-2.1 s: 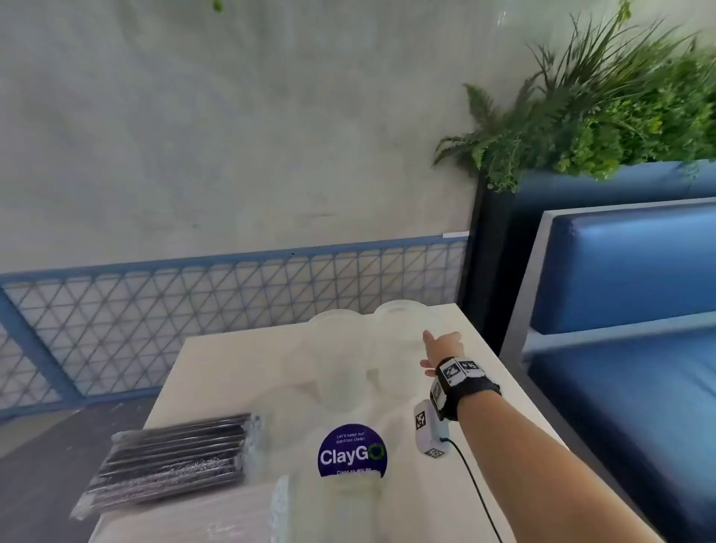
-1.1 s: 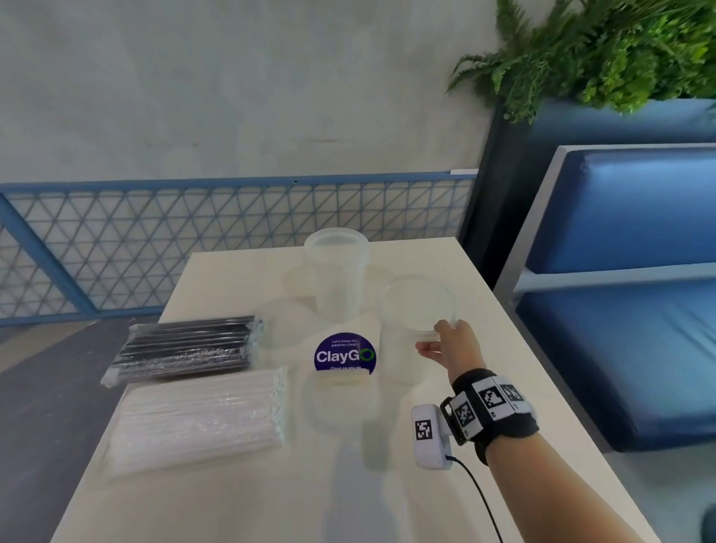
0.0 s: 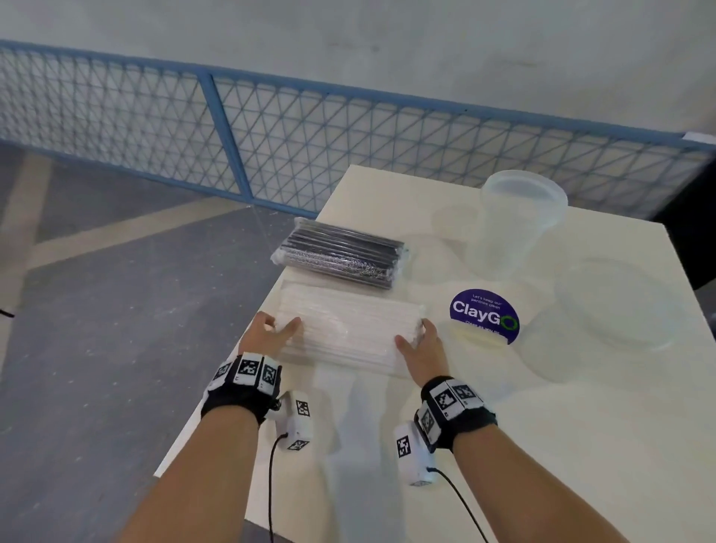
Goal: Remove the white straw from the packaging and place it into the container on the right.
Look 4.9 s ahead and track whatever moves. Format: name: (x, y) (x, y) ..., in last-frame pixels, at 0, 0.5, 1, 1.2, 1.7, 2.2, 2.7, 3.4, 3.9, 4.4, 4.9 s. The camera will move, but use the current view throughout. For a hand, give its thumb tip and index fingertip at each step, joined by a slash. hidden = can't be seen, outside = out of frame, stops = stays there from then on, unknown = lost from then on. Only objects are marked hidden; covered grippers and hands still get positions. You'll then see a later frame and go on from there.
clear plastic bag for white straws: (349, 327) (400, 313) (471, 352) (468, 364) (483, 337) (479, 332) (492, 327) (485, 324) (499, 321) stops
left hand: (301, 317)/(278, 324) (395, 298)/(361, 276) (457, 360)/(437, 295) (473, 376)/(473, 332) (503, 345)/(479, 289) (492, 330)/(467, 284) (499, 342)/(480, 296) (499, 334)/(474, 286) (509, 341)/(490, 289) (515, 362)/(503, 302) (515, 367)/(506, 305)
right hand: (398, 336)/(423, 321) (371, 372)/(421, 300) (496, 376)/(491, 340) (495, 375)/(508, 337) (550, 312)/(547, 312) (555, 306)/(574, 294) (676, 241)/(684, 221) (654, 287)/(675, 271) (556, 246)/(537, 217) (540, 302)/(517, 268) (518, 317)/(510, 284)

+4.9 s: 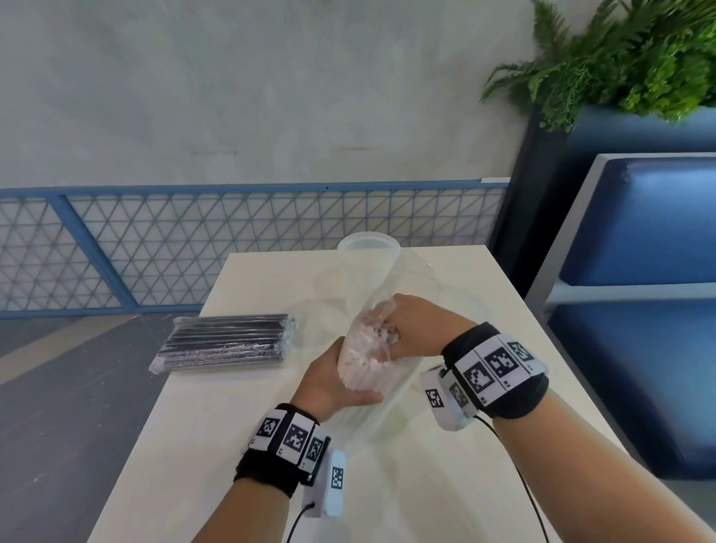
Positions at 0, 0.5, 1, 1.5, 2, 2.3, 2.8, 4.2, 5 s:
clear plastic bag for white straws: (371, 360) (362, 363) (356, 364) (353, 371) (353, 374) (356, 377) (352, 376) (344, 362) (359, 360)
bunch of white straws: hidden hidden (355, 319) (354, 298) (372, 281) (372, 281) (372, 280) (486, 235) (471, 319)
left hand: (383, 396)/(364, 346) (372, 389)/(357, 344) (362, 377)/(350, 351) (364, 373)/(345, 342) (372, 362)/(357, 332) (373, 362)/(357, 337) (370, 357)/(355, 334) (337, 339)/(333, 334) (355, 340)/(352, 334)
right hand: (368, 354)/(360, 327) (348, 358)/(339, 325) (347, 322)/(335, 302) (336, 312)/(359, 293) (361, 261)/(358, 277) (352, 279)/(379, 256) (344, 286)/(353, 274) (483, 209)/(480, 213) (439, 249)/(451, 239)

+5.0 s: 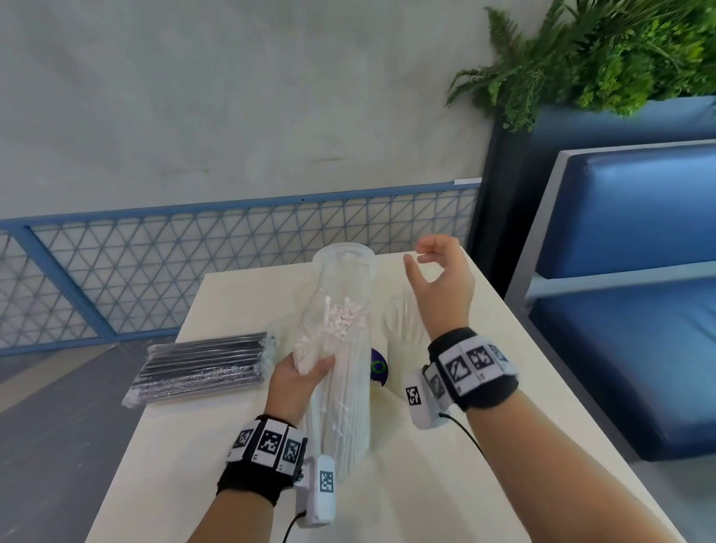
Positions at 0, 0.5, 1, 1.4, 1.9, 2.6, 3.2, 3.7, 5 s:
bunch of white straws: hidden hidden hidden hidden (336, 346) (346, 332) (345, 330) (349, 322) (403, 280)
left hand: (332, 355)/(329, 349) (344, 380)/(319, 347) (341, 371)/(308, 333) (345, 372)/(311, 332) (347, 388)/(309, 334) (341, 380)/(317, 340) (344, 383)/(322, 343) (343, 383)/(321, 348) (344, 393)/(322, 353)
right hand: (407, 257)/(417, 247) (349, 330)/(359, 310) (354, 340)/(340, 316) (334, 359)/(340, 312) (326, 366)/(333, 339) (318, 315)/(345, 304) (326, 323)/(336, 305) (331, 309)/(338, 298) (410, 218)/(415, 221)

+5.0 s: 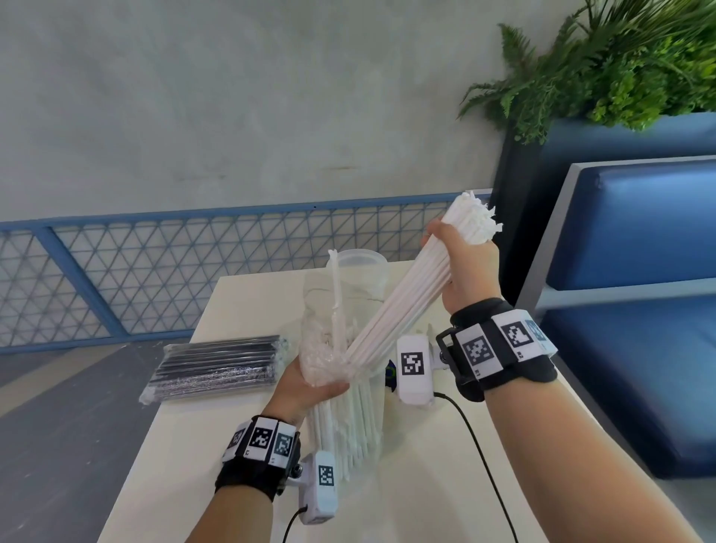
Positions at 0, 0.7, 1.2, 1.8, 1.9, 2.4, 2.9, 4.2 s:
clear plastic bag for white straws: (341, 383) (338, 386) (350, 382) (351, 380) (352, 378) (353, 381) (357, 385) (353, 389)
bunch of white straws: (420, 286) (454, 291) (460, 278) (449, 318) (448, 313) (429, 310) stops
left hand: (358, 395)/(336, 355) (345, 368)/(321, 346) (352, 369)/(335, 345) (355, 374)/(338, 346) (357, 376)/(340, 347) (361, 377)/(342, 348) (366, 390)/(351, 349) (355, 373)/(343, 350)
right hand: (427, 226)/(431, 229) (448, 262)/(453, 266) (436, 264)/(456, 257) (415, 327)/(451, 288) (421, 322)/(447, 288) (420, 280)/(439, 256) (362, 348)/(368, 324) (349, 349)/(353, 329)

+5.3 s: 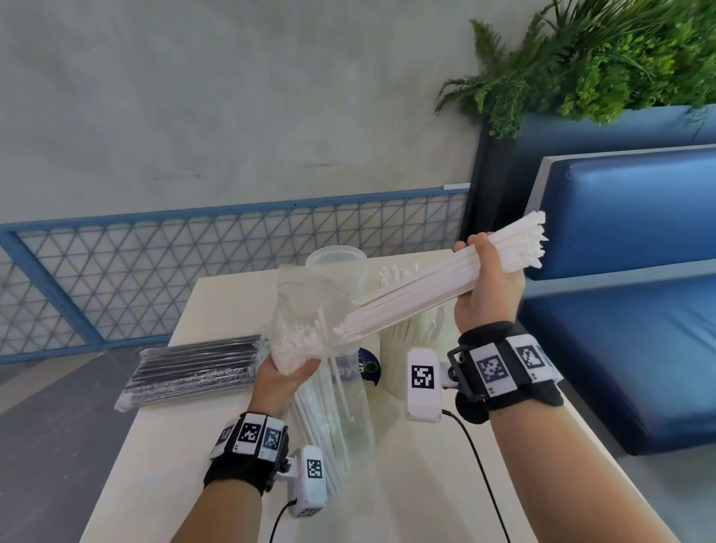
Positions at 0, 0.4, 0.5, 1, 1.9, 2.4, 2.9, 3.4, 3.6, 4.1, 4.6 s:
clear plastic bag for white straws: (322, 381) (331, 377) (333, 377) (338, 377) (340, 375) (340, 374) (340, 380) (339, 377) (335, 384) (334, 390) (327, 392)
bunch of white straws: (445, 280) (465, 253) (449, 267) (409, 303) (432, 269) (434, 292) (431, 300) stops
bunch of white straws: hidden hidden hidden hidden hidden hidden hidden hidden hidden (335, 362) (350, 352)
left hand: (318, 361)/(306, 346) (325, 361)/(313, 342) (328, 362)/(315, 343) (333, 364)/(320, 345) (336, 366)/(321, 342) (331, 370)/(319, 347) (335, 376)/(322, 354) (337, 378)/(323, 346) (340, 390)/(323, 351) (338, 406)/(330, 345) (331, 382)/(326, 360)
right hand: (470, 238)/(473, 238) (457, 217)/(483, 209) (435, 237)/(455, 234) (398, 281)/(391, 274) (419, 282)/(417, 266) (418, 281)/(426, 263) (360, 333)/(361, 310) (353, 357)/(361, 328) (347, 371)/(355, 355) (326, 377)/(323, 357) (332, 344)/(336, 324)

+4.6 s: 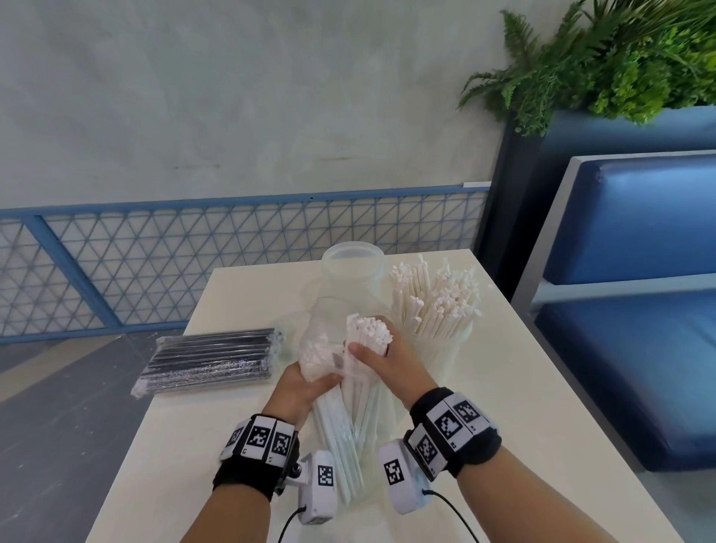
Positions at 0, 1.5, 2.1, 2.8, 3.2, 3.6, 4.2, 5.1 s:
clear plastic bag for white straws: (341, 392) (339, 381) (347, 377) (350, 378) (354, 390) (358, 395) (352, 396) (334, 387)
bunch of white straws: (366, 353) (495, 259) (433, 288) hidden hidden hidden hidden hidden
bunch of white straws: hidden (327, 408) (336, 405) (340, 392) (348, 387) (359, 384) (404, 316) (421, 290)
left hand: (346, 382)/(340, 359) (334, 360)/(328, 355) (340, 364)/(337, 356) (355, 363)/(347, 351) (377, 411)/(345, 326) (361, 365)/(368, 353) (330, 356)/(349, 370) (294, 358)/(320, 367)
right hand: (348, 343)/(353, 324) (524, 196)/(531, 197) (422, 268)/(428, 262) (362, 337)/(354, 329) (336, 381)/(343, 356) (347, 341)/(353, 350) (424, 247)/(409, 279) (412, 268)/(426, 257)

